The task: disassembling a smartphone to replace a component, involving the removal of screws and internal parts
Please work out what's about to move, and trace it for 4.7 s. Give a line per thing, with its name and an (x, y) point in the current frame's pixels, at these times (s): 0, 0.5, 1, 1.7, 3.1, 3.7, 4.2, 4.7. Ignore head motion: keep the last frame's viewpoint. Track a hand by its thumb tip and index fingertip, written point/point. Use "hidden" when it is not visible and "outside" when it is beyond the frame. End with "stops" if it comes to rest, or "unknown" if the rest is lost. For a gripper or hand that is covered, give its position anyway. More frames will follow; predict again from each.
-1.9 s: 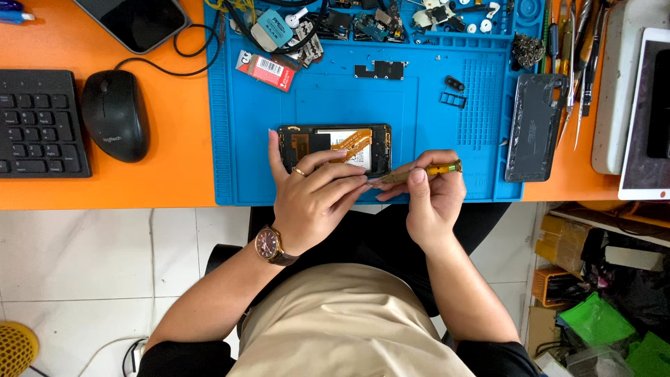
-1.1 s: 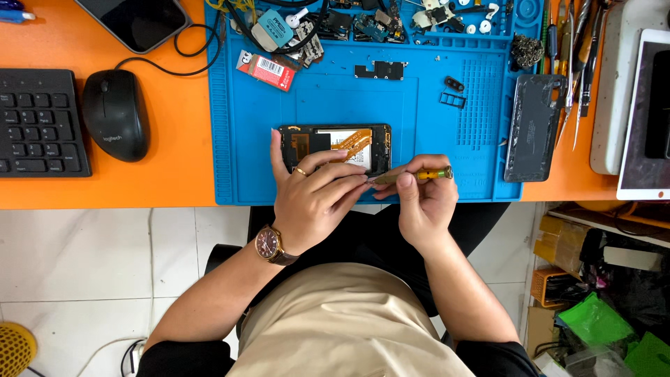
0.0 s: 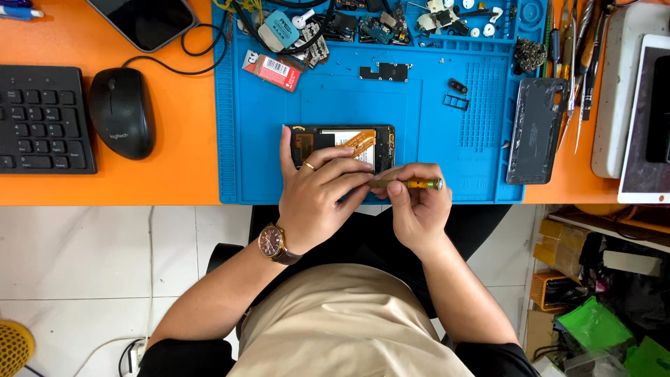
yellow precision screwdriver: (406, 184) (408, 181) (408, 181) (434, 181) (403, 174) (437, 187) (420, 183) (404, 188)
left hand: (370, 178)/(371, 178) (371, 178)/(368, 179) (374, 179)/(368, 181) (376, 187)/(375, 184) (294, 151)/(295, 147) (356, 173)/(351, 168) (354, 174)/(350, 171) (356, 171)/(356, 171)
right hand: (394, 179)/(396, 177) (399, 179)/(400, 175) (398, 178)/(401, 173) (429, 177)/(432, 175) (402, 180)/(431, 175) (418, 184)/(420, 184) (420, 183)/(412, 174) (405, 187)/(399, 180)

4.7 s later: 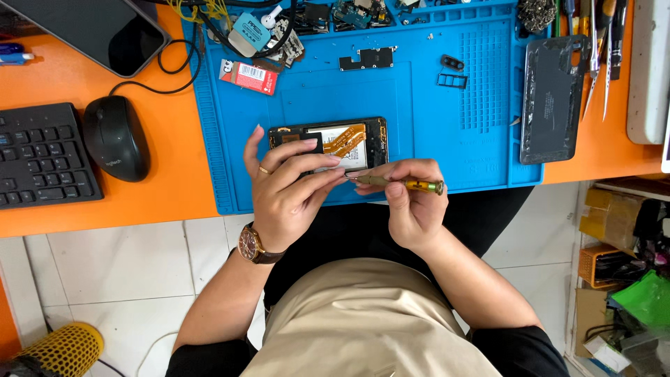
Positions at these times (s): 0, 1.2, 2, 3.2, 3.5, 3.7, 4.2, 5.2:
opened black smartphone with orange flex cables: (329, 148) (326, 148) (314, 158) (323, 151) stops
yellow precision screwdriver: (398, 183) (417, 180) (382, 176) (395, 192) (387, 196) stops
left hand: (344, 171)/(343, 172) (308, 191)/(309, 206) (320, 181)/(316, 174) (343, 194)/(332, 184) (341, 189)/(336, 183) stops
right hand: (397, 183)/(393, 175) (406, 173)/(412, 172) (389, 182)/(410, 175) (392, 199)/(391, 185) (378, 202)/(378, 189) (377, 200)/(378, 186) (373, 198)/(378, 185) (382, 201)/(382, 188)

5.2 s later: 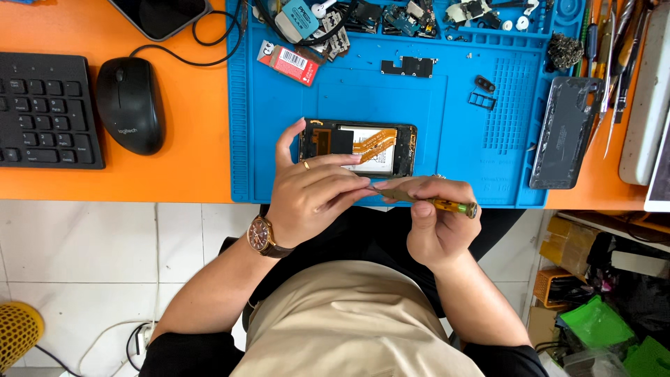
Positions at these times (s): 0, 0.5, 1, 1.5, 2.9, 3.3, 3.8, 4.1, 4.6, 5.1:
yellow precision screwdriver: (427, 201) (421, 198) (421, 200) (418, 201) (450, 125) (434, 126) (416, 128) (428, 126) (387, 97) (376, 59)
left hand: (375, 190)/(367, 185) (376, 190)/(365, 186) (375, 189)/(365, 186) (376, 189)/(364, 187) (374, 187)/(378, 174) (375, 189)/(374, 177) (378, 189)/(372, 169) (376, 187)/(372, 169) (376, 186)/(376, 173) (334, 177)/(371, 192)
right hand: (424, 206)/(420, 193) (416, 203)/(414, 192) (413, 204)/(411, 194) (405, 204)/(407, 193) (439, 135)/(430, 110) (413, 123)/(468, 132) (429, 119)/(442, 122) (405, 130)/(463, 133) (372, 107)/(373, 101) (360, 65)/(363, 64)

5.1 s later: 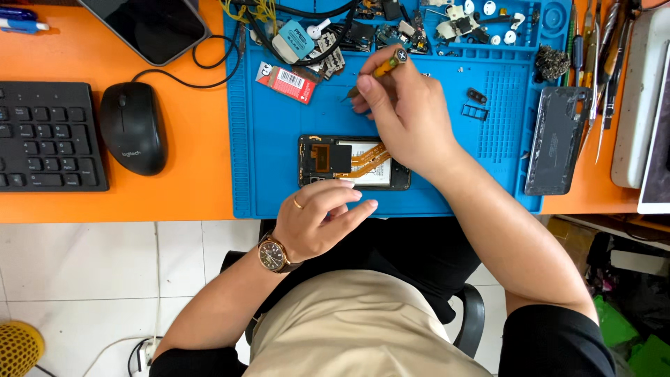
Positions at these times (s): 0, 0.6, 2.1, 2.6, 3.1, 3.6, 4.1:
yellow precision screwdriver: (377, 73) (483, 102) (502, 143) (474, 148) (455, 174) (471, 165) (455, 173)
left hand: (338, 188)/(375, 201) (359, 202)/(371, 192) (333, 183)/(292, 122) (345, 202)/(309, 129) (365, 196)/(360, 155) (373, 179)/(367, 159) (284, 166)/(292, 154)
right hand: (362, 80)/(364, 77) (478, 100)/(475, 93) (501, 138)/(496, 133) (468, 146)/(467, 142) (443, 170)/(442, 171) (464, 162)/(457, 163) (451, 171)/(448, 166)

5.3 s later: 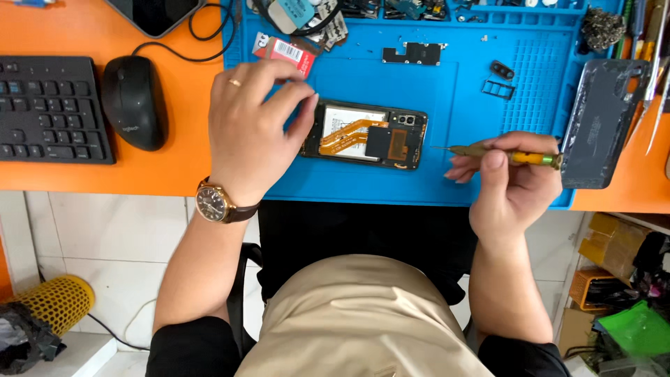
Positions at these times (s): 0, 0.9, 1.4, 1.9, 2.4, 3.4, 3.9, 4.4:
opened black smartphone with orange flex cables: (362, 134) (363, 133) (331, 107) (362, 154) (357, 153) (362, 161) (349, 156) (349, 154)
yellow precision screwdriver: (500, 155) (526, 160) (508, 174) (458, 155) (418, 141) hidden hidden hidden
left hand: (314, 93)/(306, 92) (368, 140)/(356, 127) (333, 127)/(309, 86) (345, 147)/(386, 115) (368, 180)/(368, 152) (359, 191)/(357, 161) (362, 183)/(361, 152) (347, 162)/(350, 160)
right hand: (496, 152)/(498, 146) (530, 157)/(513, 149) (505, 171)/(502, 162) (446, 153)/(452, 143) (406, 140)/(414, 129) (391, 136)/(396, 123) (381, 143)/(365, 126) (375, 175)/(372, 168)

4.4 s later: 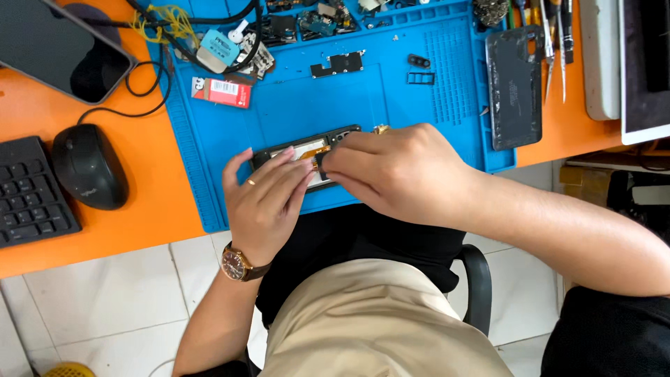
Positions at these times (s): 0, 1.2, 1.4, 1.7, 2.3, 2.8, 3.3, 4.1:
left hand: (309, 171)/(312, 168) (307, 180)/(308, 172) (308, 179)/(309, 170) (307, 180)/(304, 176) (313, 164)/(310, 154) (321, 169)/(316, 166) (331, 177)/(324, 176) (322, 167)/(322, 166)
right hand: (333, 174)/(330, 169) (328, 173)/(327, 149) (332, 171)/(328, 147) (334, 161)/(325, 152) (347, 160)/(341, 159) (353, 159)/(349, 161) (342, 187)/(341, 180) (354, 175)/(359, 191)

